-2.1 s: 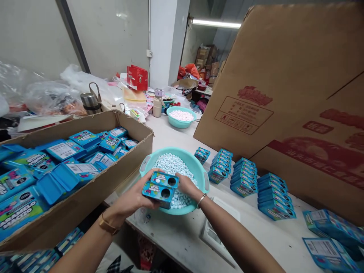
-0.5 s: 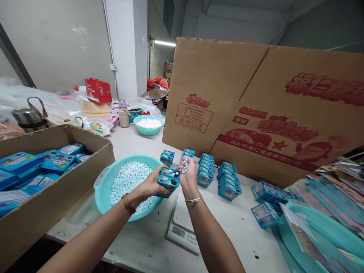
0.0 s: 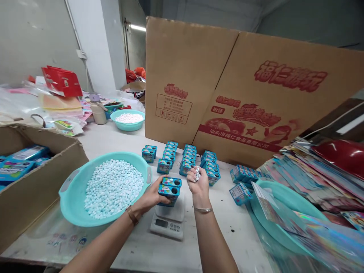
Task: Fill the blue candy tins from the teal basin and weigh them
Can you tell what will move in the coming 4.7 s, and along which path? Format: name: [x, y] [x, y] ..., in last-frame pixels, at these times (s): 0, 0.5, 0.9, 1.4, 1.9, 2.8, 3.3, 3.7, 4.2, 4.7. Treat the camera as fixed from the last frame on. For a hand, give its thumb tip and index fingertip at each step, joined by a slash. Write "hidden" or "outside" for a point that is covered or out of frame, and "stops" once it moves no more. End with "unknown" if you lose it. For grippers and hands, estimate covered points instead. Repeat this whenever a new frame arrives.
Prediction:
blue candy tin: [171, 183] [175, 194] [175, 194] [175, 194] [178, 193] [175, 192] [175, 192] [175, 192] [182, 187] [177, 180]
blue candy tin: [168, 193] [165, 206] [128, 232] [131, 224] stops
handful of pale candies: [196, 174] [206, 192] [202, 189] [196, 183] [190, 182] [218, 196] [214, 196] [208, 185] [214, 196] [217, 198]
left hand: [171, 201]/[171, 178] [166, 215]/[168, 185] [136, 232]/[133, 222] [123, 257]/[115, 228] [177, 199]/[175, 179] [150, 203]/[147, 184] [148, 206]/[148, 190] [166, 196]/[171, 184] [178, 185]/[182, 186] [176, 188]/[180, 171]
right hand: [196, 166]/[198, 171] [205, 186]/[209, 189] [202, 183]/[204, 184] [198, 175]/[198, 178] [193, 173]/[192, 176] [217, 192]/[220, 196] [213, 193]/[216, 197] [207, 183]/[209, 187] [214, 193]/[215, 198] [216, 195]/[217, 199]

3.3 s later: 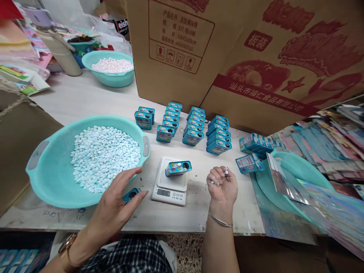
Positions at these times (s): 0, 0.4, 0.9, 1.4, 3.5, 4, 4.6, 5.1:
blue candy tin: [178, 168] [178, 168] [187, 164] [181, 156] [144, 123] [148, 111] stops
blue candy tin: [131, 196] [131, 196] [131, 196] [131, 196] [131, 196] [131, 196] [131, 196] [135, 204]
handful of pale candies: [225, 172] [221, 162] [225, 172] [226, 172] hidden hidden [203, 179] [188, 187]
left hand: [144, 190]/[142, 170] [167, 177]/[174, 163] [182, 161]/[186, 162] [180, 164]/[186, 143] [138, 126]/[152, 108] [143, 119]/[157, 101] [125, 165]/[130, 143] [121, 218]/[137, 205]
right hand: [225, 169]/[228, 173] [221, 159]/[222, 163] [225, 168]/[227, 174] [225, 168]/[226, 173] unknown

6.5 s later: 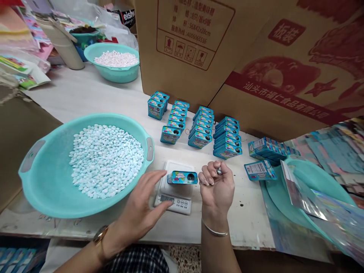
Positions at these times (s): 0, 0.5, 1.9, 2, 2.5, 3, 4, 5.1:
handful of pale candies: [218, 171] [207, 175] hidden hidden hidden hidden hidden hidden
handful of pale candies: hidden hidden hidden hidden [98, 161] [207, 177] [205, 174] hidden
left hand: [168, 198]/[167, 172] [193, 186]/[192, 172] [56, 197]/[25, 182] [55, 197]/[26, 183] [47, 201]/[32, 187] [73, 215]/[62, 197] [145, 203]/[145, 187] [136, 208]/[136, 192]
right hand: [222, 161]/[219, 168] [211, 161]/[209, 164] [90, 175]/[92, 180] [88, 176]/[91, 180] [98, 151]/[98, 152] [220, 154]/[214, 162] [225, 158]/[217, 163] [191, 179]/[187, 178]

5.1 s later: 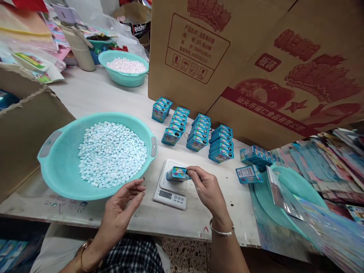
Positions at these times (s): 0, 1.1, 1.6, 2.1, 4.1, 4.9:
blue candy tin: [178, 174] [186, 172] [155, 116] [146, 119] stops
blue candy tin: hidden hidden hidden hidden outside [49, 197]
left hand: [141, 194]/[141, 182] [181, 171]/[185, 168] [160, 119]/[160, 114] [1, 29]/outside unknown
right hand: [190, 172]/[186, 172] [239, 184]/[230, 182] unknown

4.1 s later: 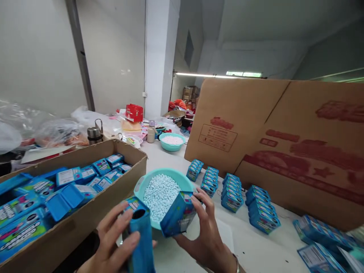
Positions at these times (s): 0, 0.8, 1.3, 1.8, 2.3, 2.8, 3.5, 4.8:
blue candy tin: [139, 235] [169, 221] [132, 221] [153, 193] [158, 199] [164, 189] [161, 181] [164, 187]
blue candy tin: [179, 215] [169, 201] [142, 202] [152, 181] [164, 193] [168, 190] [164, 175] [165, 181]
left hand: [139, 235]/[141, 233] [164, 235]/[172, 212] [132, 206]/[131, 203] [157, 184]/[150, 179] [162, 204]/[163, 191] [166, 194]/[165, 181] [162, 189]/[161, 175] [165, 192]/[163, 178]
right hand: [179, 226]/[189, 199] [170, 235]/[177, 203] [158, 183]/[156, 181] [157, 191]/[156, 190] [176, 183]/[177, 182] unknown

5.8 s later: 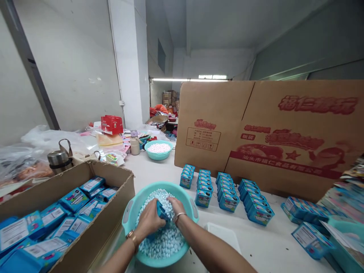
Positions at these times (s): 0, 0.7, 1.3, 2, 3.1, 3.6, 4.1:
blue candy tin: [162, 213] [161, 209] [158, 207] [160, 206] [151, 227] [145, 227] [156, 221]
blue candy tin: [166, 211] [161, 200] [158, 198] [159, 197] [153, 213] [146, 212] [154, 210]
left hand: [163, 219]/[161, 201] [161, 214]/[157, 197] [160, 213]/[155, 197] [163, 215]/[157, 200] [157, 235]/[150, 207] [151, 233]/[143, 209] [160, 225]/[152, 205]

